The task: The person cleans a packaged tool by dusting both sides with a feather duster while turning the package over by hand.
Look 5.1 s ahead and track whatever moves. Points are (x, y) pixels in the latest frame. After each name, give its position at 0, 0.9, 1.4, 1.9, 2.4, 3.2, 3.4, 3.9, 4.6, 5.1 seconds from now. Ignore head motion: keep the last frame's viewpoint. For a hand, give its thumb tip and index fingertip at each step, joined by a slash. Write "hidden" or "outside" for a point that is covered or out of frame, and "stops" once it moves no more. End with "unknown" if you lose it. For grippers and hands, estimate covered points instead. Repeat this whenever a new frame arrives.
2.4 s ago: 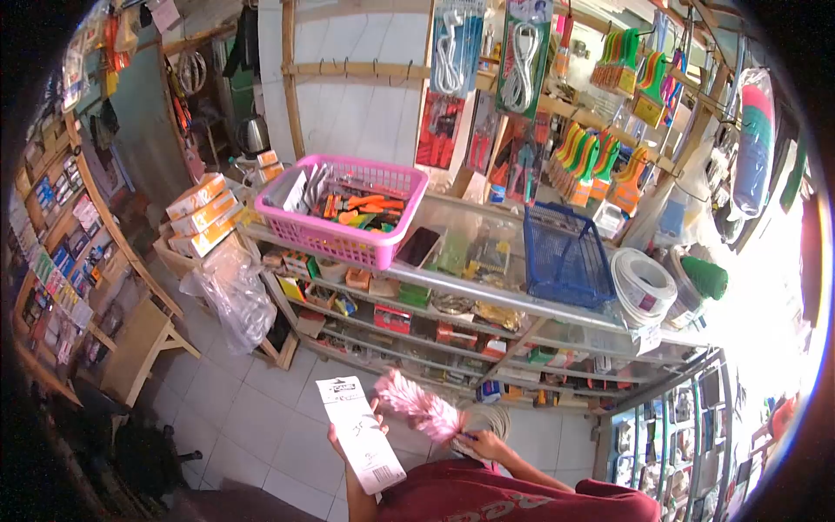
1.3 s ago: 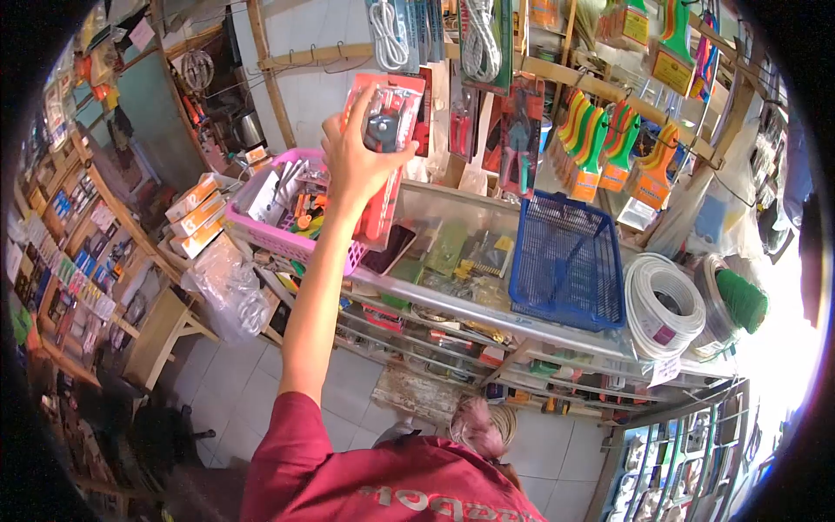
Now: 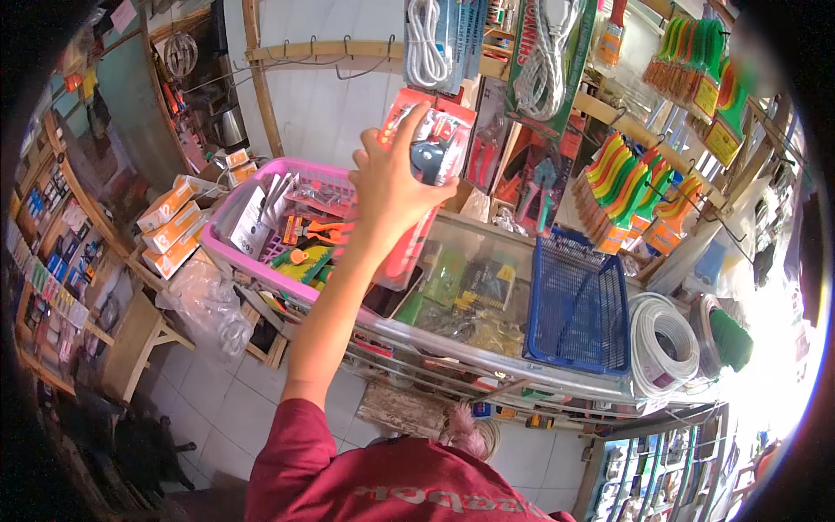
pink feather duster: (465, 428) (465, 426) (448, 425) (445, 427) (453, 426) (456, 432) (450, 455) (440, 478) (563, 461) (377, 483)
red carded tool pack with white back: (412, 185) (428, 136) stops
red Camel hand riveter blister pack: (324, 200) (324, 200) (324, 200) (324, 200) (323, 210) (335, 508) outside outside outside outside
left hand: (447, 184)/(423, 108) (458, 140)/(414, 95) (362, 198)/(365, 169) (307, 222)/(314, 199) (309, 191)/(324, 180) (332, 491)/(347, 489) outside/(367, 510) outside outside outside
right hand: (477, 435)/(474, 437) (466, 446)/(464, 448) (446, 448)/(445, 449) (447, 451)/(446, 453) (449, 451)/(447, 453) (477, 461)/(476, 463) (479, 478)/(478, 479) (469, 493)/(466, 489) (447, 520)/(441, 516) outside

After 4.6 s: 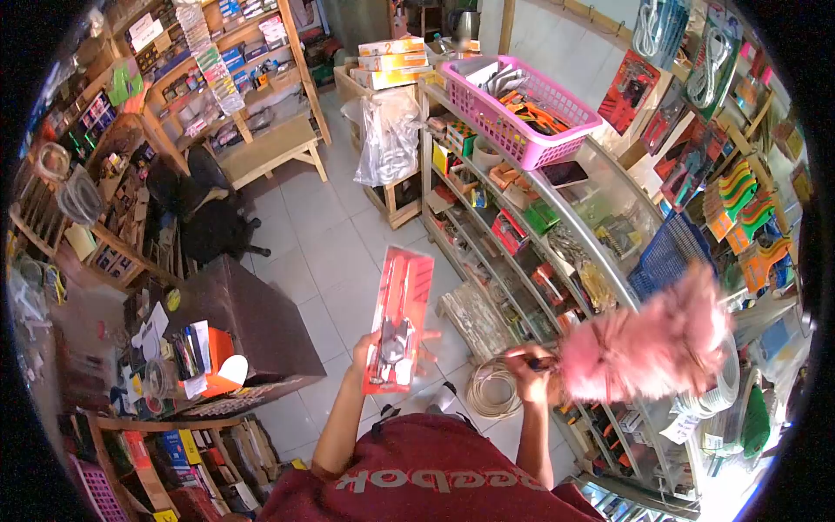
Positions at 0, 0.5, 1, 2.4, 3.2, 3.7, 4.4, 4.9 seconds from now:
pink feather duster: (633, 350) (485, 280) (454, 293) (496, 299) (397, 222) (372, 203) (438, 154) (397, 144)
red Camel hand riveter blister pack: (398, 321) (355, 325) (342, 347) (428, 330) (326, 238) (333, 200) (364, 129) (343, 112)
left hand: (378, 329)/(420, 320) (349, 344)/(385, 329) (303, 353)/(355, 343) (411, 350)/(439, 344) (319, 263)/(351, 264) (320, 205)/(340, 210) (343, 149)/(363, 148) (325, 128)/(349, 131)
right hand: (507, 362)/(506, 353) (441, 368)/(439, 369) (471, 362)/(470, 356) (531, 345)/(532, 343) (436, 274)/(436, 271) (409, 245)/(412, 245) (441, 202)/(441, 204) (409, 183)/(412, 185)

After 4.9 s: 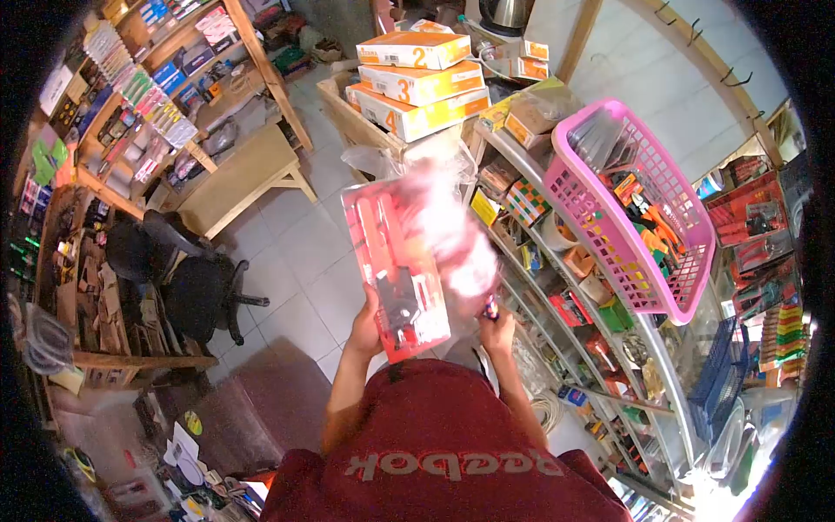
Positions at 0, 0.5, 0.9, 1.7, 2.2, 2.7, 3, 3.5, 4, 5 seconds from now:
pink feather duster: (454, 239) (453, 200) (485, 220) (594, 295) (549, 308) (447, 297) (422, 235) (415, 265) (441, 258) (507, 339)
red Camel hand riveter blister pack: (395, 269) (395, 247) (446, 279) (572, 354) (534, 370) (403, 331) (359, 299) (303, 215) (333, 196) (487, 290)
left hand: (357, 284)/(401, 279) (363, 273)/(409, 260) (433, 304)/(440, 274) (536, 377)/(562, 354) (517, 396)/(529, 373) (364, 369)/(392, 333) (329, 334)/(358, 301) (280, 254)/(316, 221) (308, 232)/(345, 198) (438, 278)/(472, 276)
right hand: (484, 313)/(486, 312) (466, 300)/(466, 296) (511, 331)/(510, 310) (576, 388)/(577, 382) (548, 402)/(544, 397) (485, 377)/(485, 366) (445, 338)/(449, 334) (438, 356)/(438, 347) (449, 342)/(451, 337) (574, 383)/(563, 369)

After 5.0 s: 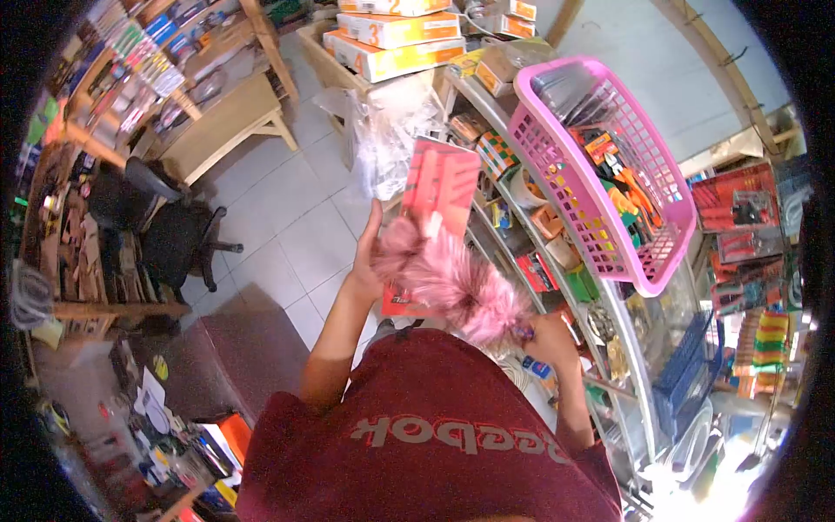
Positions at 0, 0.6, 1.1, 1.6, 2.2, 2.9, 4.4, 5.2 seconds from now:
pink feather duster: (454, 284) (430, 242) (441, 241) (409, 233) (406, 226) (441, 209) (423, 266) (376, 213)
red Camel hand riveter blister pack: (428, 224) (344, 203) (321, 222) (293, 218) (303, 216) (284, 227) (427, 241) (368, 257)
left hand: (378, 208)/(414, 209) (302, 235)/(344, 184) (282, 253)/(307, 192) (298, 244)/(289, 185) (323, 235)/(313, 187) (255, 229)/(279, 193) (388, 233)/(417, 222) (324, 237)/(363, 233)
right hand: (524, 341)/(512, 325) (475, 321)/(478, 310) (472, 310)/(480, 311) (452, 320)/(445, 276) (452, 325)/(442, 280) (493, 326)/(500, 287) (519, 310)/(516, 289) (456, 280)/(453, 257)

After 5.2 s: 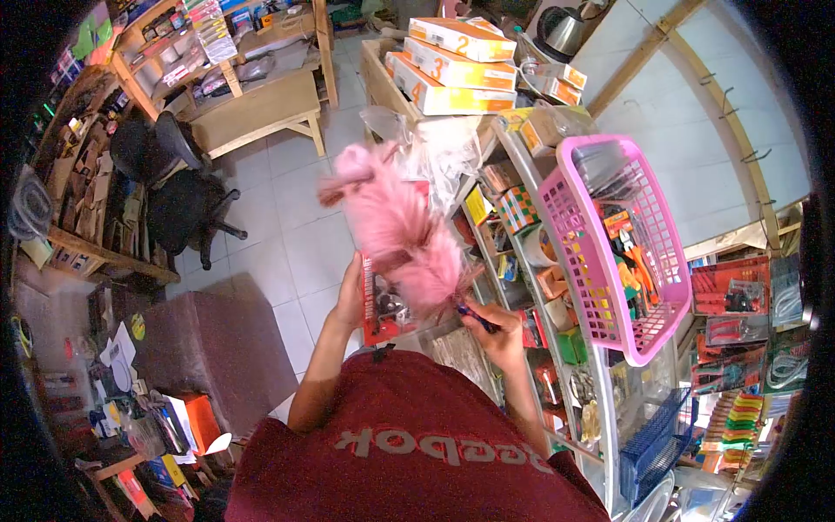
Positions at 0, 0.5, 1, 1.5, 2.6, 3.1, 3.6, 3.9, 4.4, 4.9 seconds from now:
pink feather duster: (407, 241) (396, 184) (442, 187) (485, 252) (447, 344) (429, 336) (445, 322) (439, 325) (450, 336) (459, 339)
red Camel hand riveter blister pack: (389, 281) (349, 221) (364, 197) (399, 246) (444, 333) (431, 332) (427, 325) (422, 321) (402, 314) (416, 319)
left hand: (352, 251)/(389, 257) (328, 215)/(363, 217) (322, 185)/(355, 191) (384, 204)/(427, 237) (420, 297)/(463, 307) (396, 319)/(442, 313) (382, 314)/(417, 297) (377, 312)/(418, 291) (361, 302)/(401, 280) (379, 305)/(422, 285)
right hand: (466, 320)/(469, 299) (413, 277)/(421, 257) (441, 276)/(452, 261) (459, 326)/(479, 316) (504, 357)/(504, 354) (490, 356)/(492, 351) (496, 355)/(496, 353) (486, 365)/(484, 357) (507, 365)/(505, 358) (512, 362)/(510, 358)

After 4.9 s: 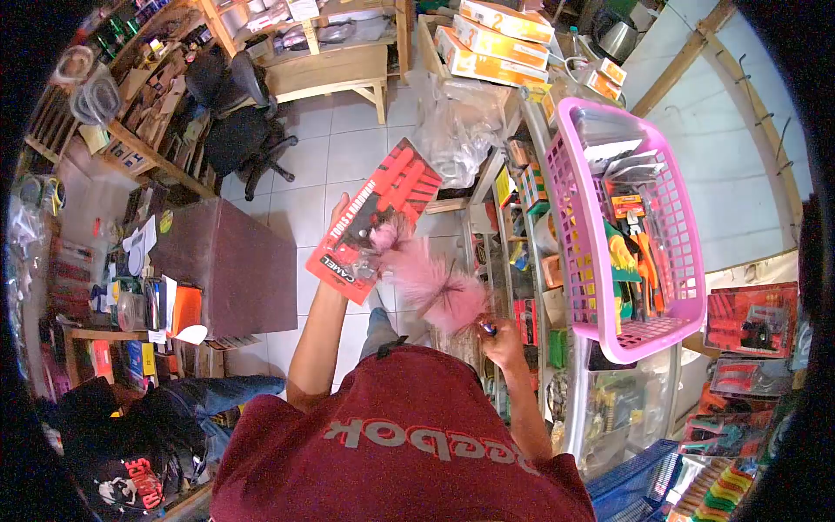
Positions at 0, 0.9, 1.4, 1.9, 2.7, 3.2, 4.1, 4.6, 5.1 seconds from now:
pink feather duster: (431, 281) (395, 207) (375, 203) (324, 163) (360, 159) (469, 176) (469, 230) (447, 216) (500, 223)
red Camel hand riveter blister pack: (374, 219) (341, 222) (305, 165) (275, 115) (318, 123) (344, 150) (374, 191) (370, 278) (424, 291)
left hand: (342, 191)/(391, 192) (306, 211)/(335, 185) (364, 180)/(416, 169) (295, 137)/(344, 118) (284, 114)/(315, 112) (329, 127)/(353, 143) (361, 153)/(385, 177) (400, 224)/(416, 258) (369, 241)/(397, 250)
right hand: (479, 325)/(480, 321) (426, 307)/(435, 283) (423, 315)/(436, 284) (371, 258)/(381, 236) (372, 224)/(374, 227) (414, 245)/(420, 239) (407, 284)/(415, 278) (400, 303)/(408, 282) (445, 307)/(450, 296)

